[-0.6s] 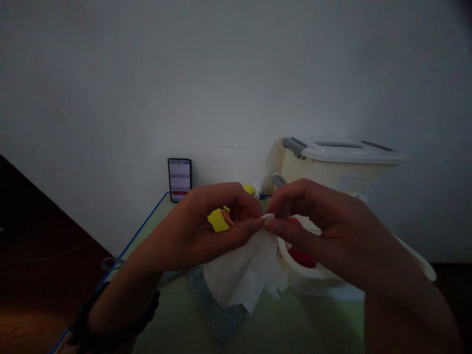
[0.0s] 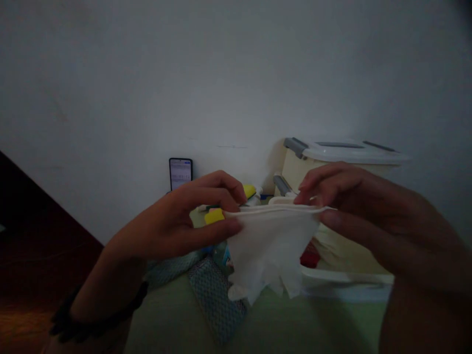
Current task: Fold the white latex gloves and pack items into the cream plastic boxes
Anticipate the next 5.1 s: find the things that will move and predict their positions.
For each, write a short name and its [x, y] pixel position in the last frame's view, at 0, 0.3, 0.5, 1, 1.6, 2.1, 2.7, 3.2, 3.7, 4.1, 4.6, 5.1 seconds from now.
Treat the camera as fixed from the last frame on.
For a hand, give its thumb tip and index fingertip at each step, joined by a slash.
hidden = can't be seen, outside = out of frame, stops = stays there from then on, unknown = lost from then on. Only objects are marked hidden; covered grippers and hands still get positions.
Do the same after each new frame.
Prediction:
white latex glove: [269, 246] [259, 243] [261, 239] [258, 246] [251, 255] [257, 236] [250, 248] [268, 242] [300, 220] [275, 208] [288, 207] [289, 216]
left hand: [237, 228]/[242, 230] [238, 220]/[243, 226] [240, 220]/[244, 227] [234, 214]/[233, 233] [235, 225]/[231, 230] [236, 197]/[233, 202] [259, 222]/[254, 186] [264, 227]/[248, 199] [255, 233]/[249, 235] [233, 184]/[237, 199] [237, 227]/[233, 210] [230, 239]/[241, 213]
right hand: [314, 217]/[314, 214] [299, 231]/[294, 221] [289, 233]/[283, 207] [298, 230]/[295, 229] [279, 241]/[304, 251] [289, 212]/[290, 208] [268, 211]/[270, 175] [276, 198]/[280, 197] [344, 155]/[358, 155] [334, 157]/[332, 151] unknown

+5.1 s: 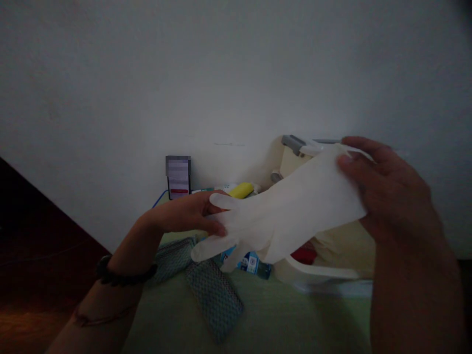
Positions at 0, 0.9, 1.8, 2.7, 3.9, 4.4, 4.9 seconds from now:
white latex glove: [288, 211] [274, 212] [271, 208] [237, 209] [257, 212] stops
left hand: [227, 235]/[239, 210] [255, 229]/[255, 219] [242, 209]/[235, 226] [231, 177]/[231, 194] [223, 174]/[215, 168] [223, 173]/[216, 169] [226, 179]/[228, 178]
right hand: [337, 158]/[339, 146] [308, 161]/[322, 142] [312, 153]/[323, 145] [284, 221]/[267, 202] [287, 189]/[290, 185] [283, 197]/[288, 190] [287, 199]/[286, 197]

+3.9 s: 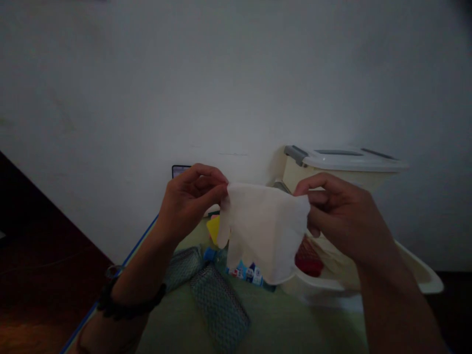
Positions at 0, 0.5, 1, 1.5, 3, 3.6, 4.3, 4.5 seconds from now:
white latex glove: [263, 226] [260, 224] [261, 223] [261, 223] [264, 229] [247, 214] stops
left hand: [230, 190]/[223, 185] [230, 187]/[223, 184] [232, 193]/[234, 192] [240, 196]/[232, 193] [237, 202]/[234, 187] [230, 193]/[231, 170] [230, 194]/[230, 180] [228, 193]/[228, 180]
right hand: [290, 204]/[293, 200] [287, 211]/[291, 205] [290, 213]/[290, 212] [287, 212]/[289, 207] [280, 208]/[269, 200] [278, 205]/[270, 200] [281, 205]/[270, 195] [283, 203]/[272, 195]

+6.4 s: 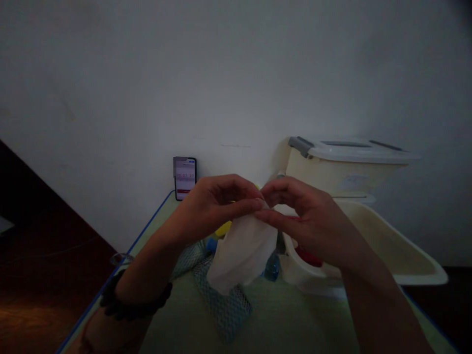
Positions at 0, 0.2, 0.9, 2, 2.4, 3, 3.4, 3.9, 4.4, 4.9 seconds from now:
white latex glove: [246, 248] [250, 242] [265, 226] [265, 217] [272, 210] [279, 217] [268, 213] [258, 215] [261, 218] [263, 208]
left hand: [262, 205]/[262, 200] [259, 209]/[260, 200] [255, 222]/[256, 223] [254, 209]/[244, 193] [243, 193]/[236, 186] [251, 221]/[244, 217] [236, 205]/[236, 208] [232, 200]/[227, 209] [232, 206]/[231, 209] [233, 178]/[233, 172]
right hand: [258, 214]/[258, 199] [261, 214]/[261, 203] [281, 208]/[278, 197] [278, 216]/[280, 204] [283, 209]/[291, 196] [283, 205]/[283, 195] [294, 201]/[290, 188] [287, 204]/[283, 202] [288, 208]/[294, 214] [288, 175]/[294, 169]

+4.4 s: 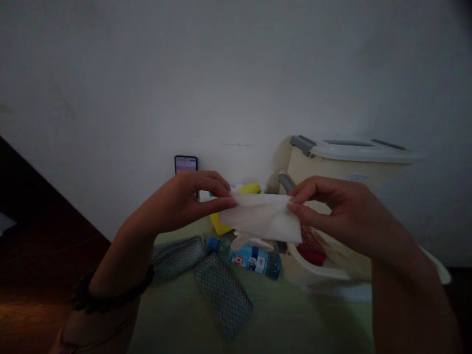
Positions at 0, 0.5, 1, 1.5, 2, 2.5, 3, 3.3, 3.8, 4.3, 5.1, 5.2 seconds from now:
white latex glove: [263, 216] [264, 206] [273, 246] [261, 240] [260, 226] [241, 237] [244, 231] [250, 227] [241, 243] [253, 235] [282, 235] [288, 233]
left hand: [233, 205]/[232, 207] [234, 177]/[234, 170] [254, 215]/[253, 211] [259, 204]/[242, 195] [242, 203]/[246, 191] [243, 214]/[240, 219] [243, 201]/[237, 208] [241, 204]/[241, 203] [251, 218]/[264, 218] [242, 211]/[247, 196] [266, 251]/[267, 232] [276, 289]/[278, 227]
right hand: [289, 207]/[296, 212] [291, 174]/[296, 168] [259, 204]/[265, 188] [261, 203]/[264, 186] [273, 199]/[269, 194] [259, 208]/[270, 195] [260, 216]/[268, 227] [266, 209]/[264, 217] [263, 230]/[259, 201] [280, 214]/[285, 233] [295, 208]/[291, 215] [298, 206]/[299, 211]

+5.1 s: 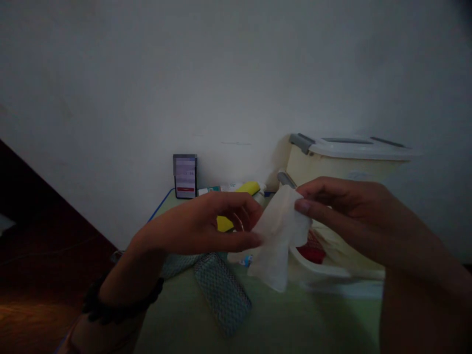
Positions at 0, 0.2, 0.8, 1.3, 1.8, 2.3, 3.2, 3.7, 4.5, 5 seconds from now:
white latex glove: [280, 232] [287, 230] [273, 223] [270, 229] [270, 230] [259, 238] [248, 231] [223, 240] [220, 257] [224, 248]
left hand: [265, 249]/[266, 229] [275, 286]/[276, 225] [258, 227]/[263, 197] [248, 229]/[254, 216] [246, 221]/[244, 221] [257, 230]/[259, 205] [244, 203]/[240, 197] [216, 234]/[222, 219] [214, 234]/[196, 209] [215, 259]/[216, 232]
right hand: [294, 206]/[290, 212] [296, 203]/[298, 209] [300, 222]/[293, 192] [295, 230]/[292, 225] [294, 217]/[297, 219] [264, 223]/[266, 208] [254, 217]/[254, 221] [228, 212]/[231, 203] [235, 243]/[241, 217] [230, 255]/[232, 231]

